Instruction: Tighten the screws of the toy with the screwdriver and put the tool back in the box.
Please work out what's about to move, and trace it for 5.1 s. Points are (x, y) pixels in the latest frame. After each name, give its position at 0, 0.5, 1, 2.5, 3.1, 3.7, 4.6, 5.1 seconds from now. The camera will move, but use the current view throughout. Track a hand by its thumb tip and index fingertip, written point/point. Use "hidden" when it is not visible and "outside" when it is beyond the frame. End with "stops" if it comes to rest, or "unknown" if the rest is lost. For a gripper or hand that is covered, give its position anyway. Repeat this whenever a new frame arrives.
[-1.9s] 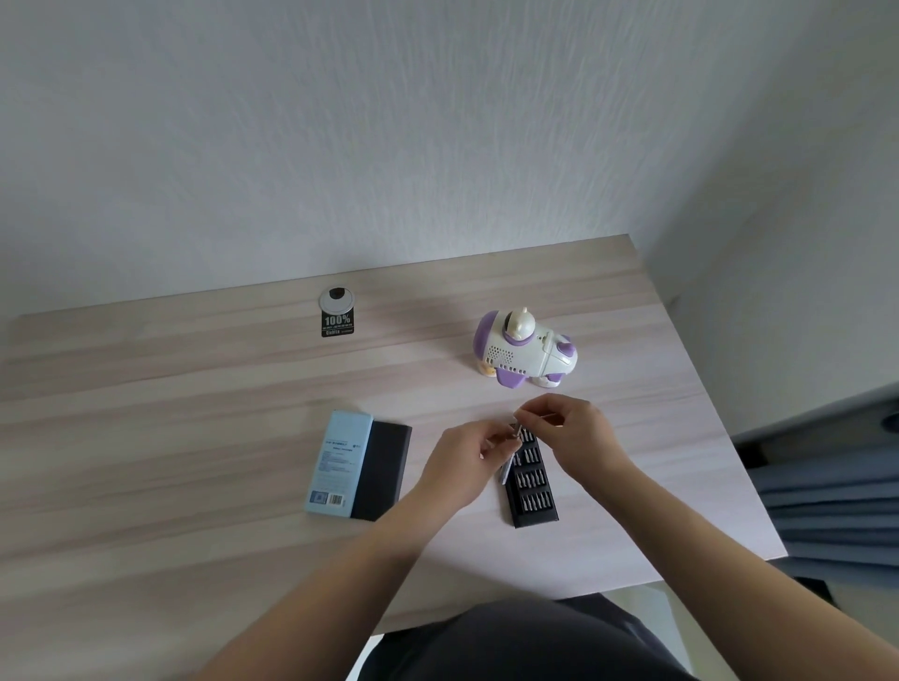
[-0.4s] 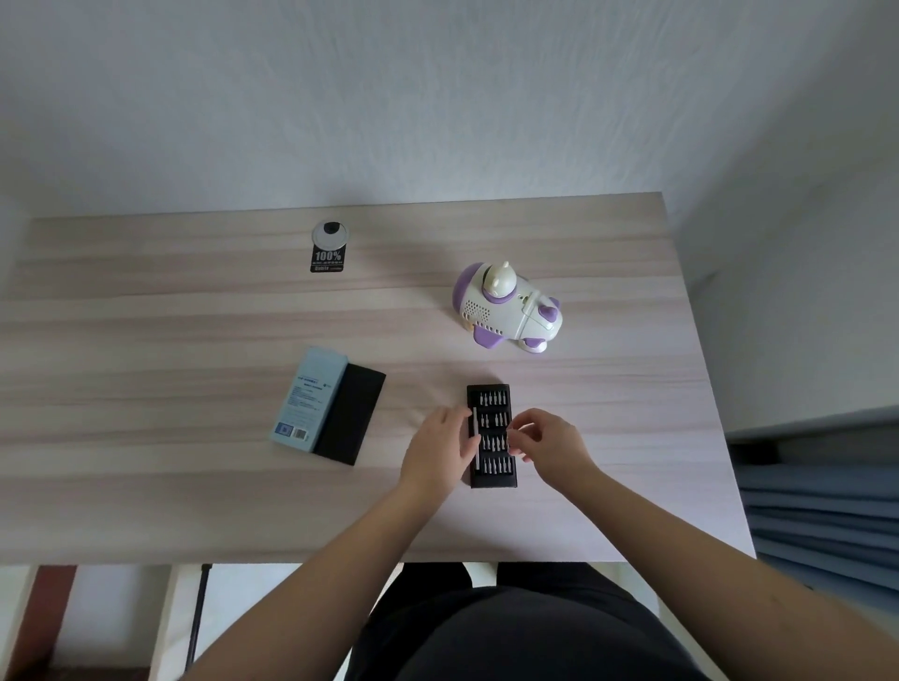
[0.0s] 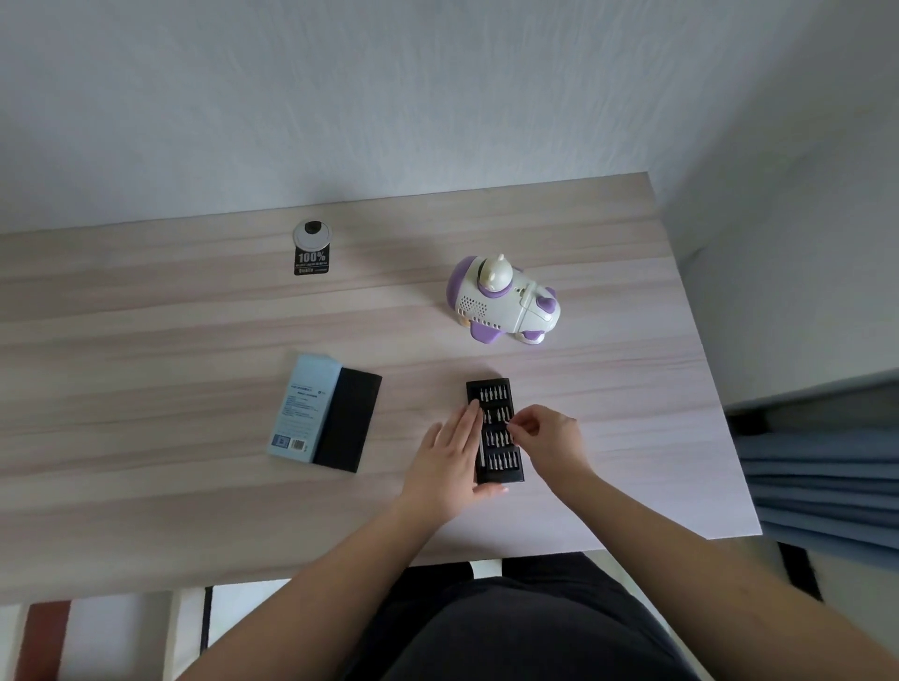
silver screwdriver handle: hidden hidden hidden hidden hidden (491, 414) (501, 398) (501, 398)
black screwdriver bit tray: (494, 430) (494, 430) (494, 430) (496, 433) (502, 425) (501, 428) (493, 423) (501, 412)
black box sleeve: (348, 418) (348, 418) (348, 418) (348, 418) (348, 418) (348, 418) (375, 415) (382, 410)
left hand: (504, 484)/(470, 423) (490, 492)/(475, 420) (488, 495)/(475, 423) (471, 474)/(481, 413) (492, 472)/(472, 417) (466, 441)/(452, 398) (396, 433)/(385, 385) (395, 441)/(400, 388)
right hand: (512, 426)/(512, 426) (507, 422)/(503, 414) (507, 449)/(506, 444) (525, 477)/(512, 431) (540, 408)/(537, 403) (546, 415)/(550, 414) (541, 420)/(543, 420) (551, 416)/(551, 415)

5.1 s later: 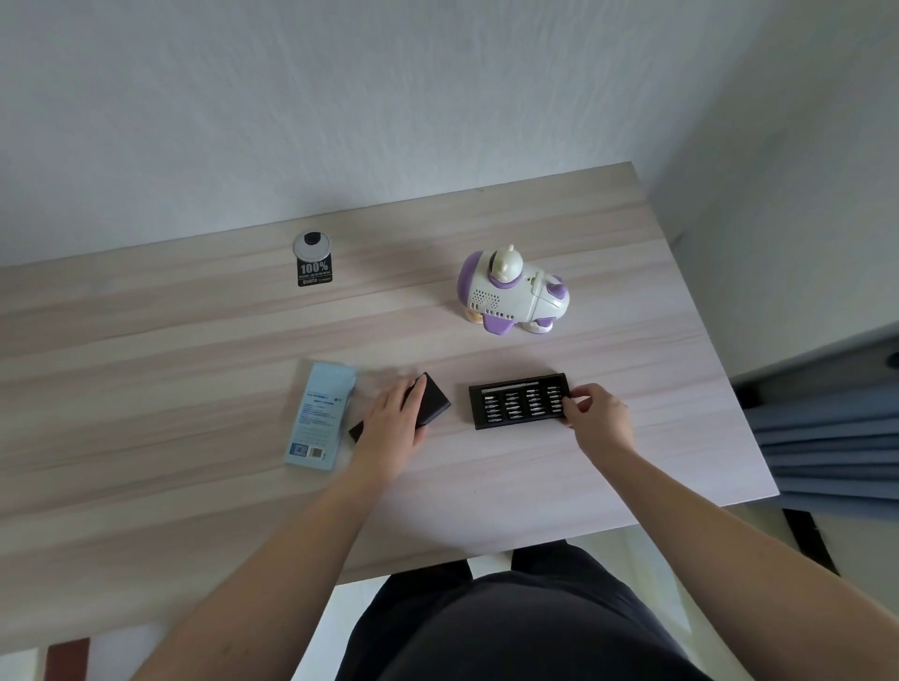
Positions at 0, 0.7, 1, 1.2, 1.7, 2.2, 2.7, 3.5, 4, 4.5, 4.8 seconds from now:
black screwdriver bit tray: (520, 400) (522, 399) (522, 400) (521, 399) (523, 402) (521, 401) (521, 400) (551, 392) hidden hidden hidden
black box sleeve: (400, 411) (443, 421) (438, 416) (436, 415) (437, 420) (440, 423) (456, 415) (495, 402) (526, 394) (528, 395) (525, 403)
left hand: (417, 440)/(417, 387) (456, 454)/(473, 410) (452, 442)/(467, 400) (452, 435)/(464, 397) (448, 451)/(462, 407) (452, 454)/(463, 410) (475, 436)/(483, 400) (513, 425)/(523, 390) (539, 420)/(549, 382) (508, 405)/(501, 374) (489, 414)/(486, 387)
right hand: (568, 399)/(568, 399) (569, 394)/(564, 391) (568, 394)/(565, 391) (569, 393)/(565, 391) (568, 391)/(561, 388) (567, 391)/(560, 389) (574, 393)/(565, 384) (589, 397)/(560, 384) (596, 400)/(566, 391) (564, 399)/(575, 388) (535, 396)/(557, 380)

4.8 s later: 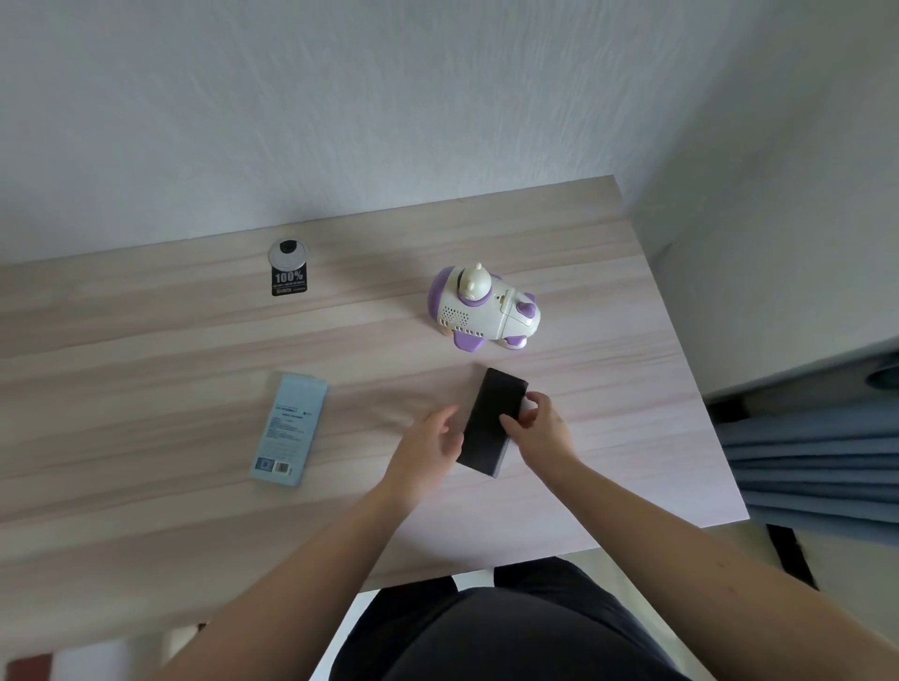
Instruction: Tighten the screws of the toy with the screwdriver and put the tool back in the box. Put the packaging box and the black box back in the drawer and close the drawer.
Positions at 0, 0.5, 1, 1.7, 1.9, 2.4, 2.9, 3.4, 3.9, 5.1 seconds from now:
black box sleeve: (492, 421) (485, 419) (478, 421) (495, 442) (521, 443) (552, 431) (453, 632) outside outside outside
light blue packaging box: (289, 428) (288, 423) (293, 421) (320, 453) (352, 450) (426, 477) outside outside outside outside
left hand: (456, 431)/(455, 403) (326, 433)/(317, 403) (310, 431)/(270, 394) (339, 453)/(317, 433) (375, 448)/(345, 416) (434, 492)/(404, 462) outside outside outside outside
right hand: (504, 414)/(528, 396) (466, 414)/(508, 385) (458, 418)/(506, 410) (493, 431)/(501, 421) (515, 431)/(517, 422) (543, 425)/(531, 409) (447, 622)/(414, 601) outside outside outside

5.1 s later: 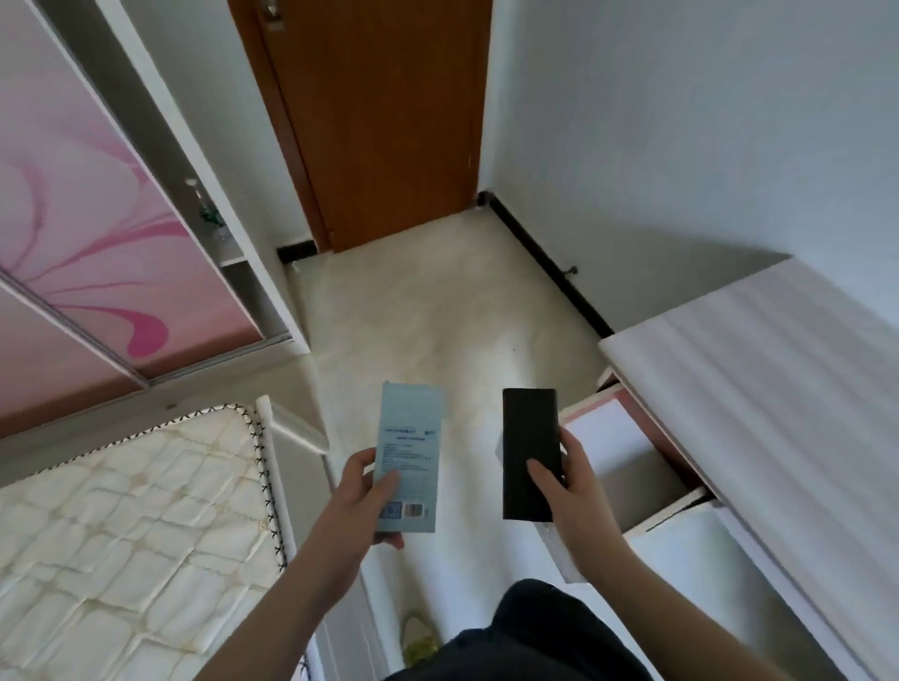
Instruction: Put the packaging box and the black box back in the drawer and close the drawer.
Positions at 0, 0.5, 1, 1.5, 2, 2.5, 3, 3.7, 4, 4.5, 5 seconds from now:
black box sleeve: (532, 455) (655, 401) (680, 401) (654, 417) (648, 438) (637, 448) (635, 457) (658, 433) stops
light blue packaging box: (409, 458) (583, 342) (636, 349) (628, 357) (628, 397) (621, 423) (619, 432) (646, 405) stops
wooden desk drawer: (607, 470) (607, 470) (607, 470) (607, 470) (607, 470) (607, 470) (607, 470) (607, 470) (607, 470) (612, 463) (640, 449)
left hand: (395, 476)/(395, 456) (541, 381)/(544, 372) (586, 390)/(587, 386) (585, 396)/(586, 396) (587, 428)/(586, 423) (581, 453)/(576, 442) (579, 454)/(578, 444) (562, 448)/(571, 452) (515, 467)/(519, 470) (525, 458)/(546, 444) (572, 428)/(588, 421)
right hand: (530, 463)/(540, 428) (640, 433)/(668, 410) (642, 457)/(675, 443) (615, 471)/(646, 485) (618, 482)/(641, 496) (608, 486)/(624, 494) (611, 496)/(625, 504) (607, 505)/(610, 496) (558, 539)/(565, 535) (571, 525)/(593, 531) (622, 505)/(638, 503)

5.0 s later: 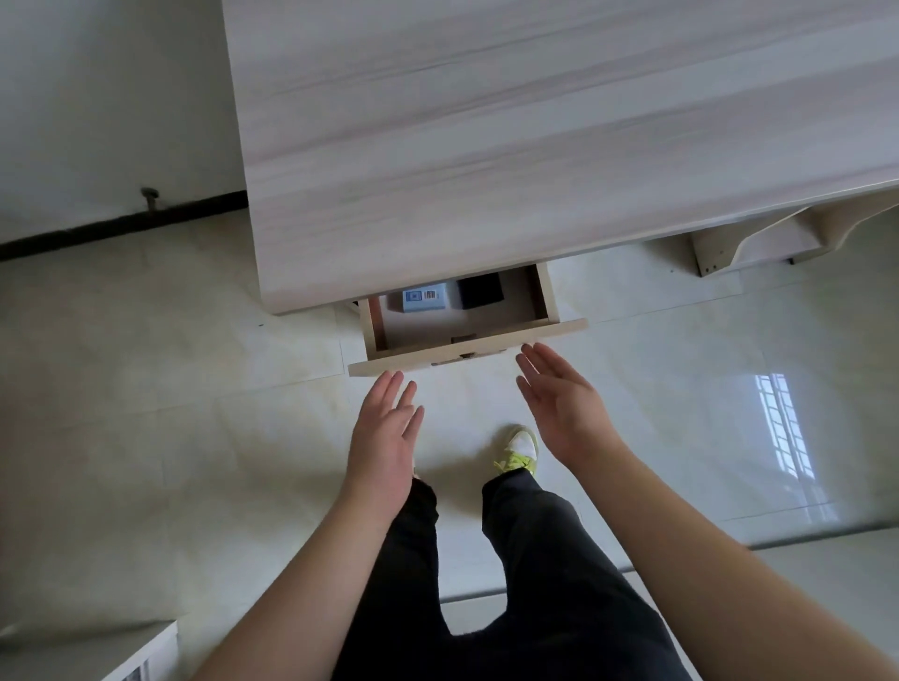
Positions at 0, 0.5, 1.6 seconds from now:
wooden desk drawer: (459, 309) (456, 284) (458, 285)
left hand: (406, 412)/(400, 375) (373, 335)/(396, 315) (434, 427)/(435, 400)
right hand: (532, 382)/(530, 351) (512, 329)/(517, 295) (541, 427)/(533, 403)

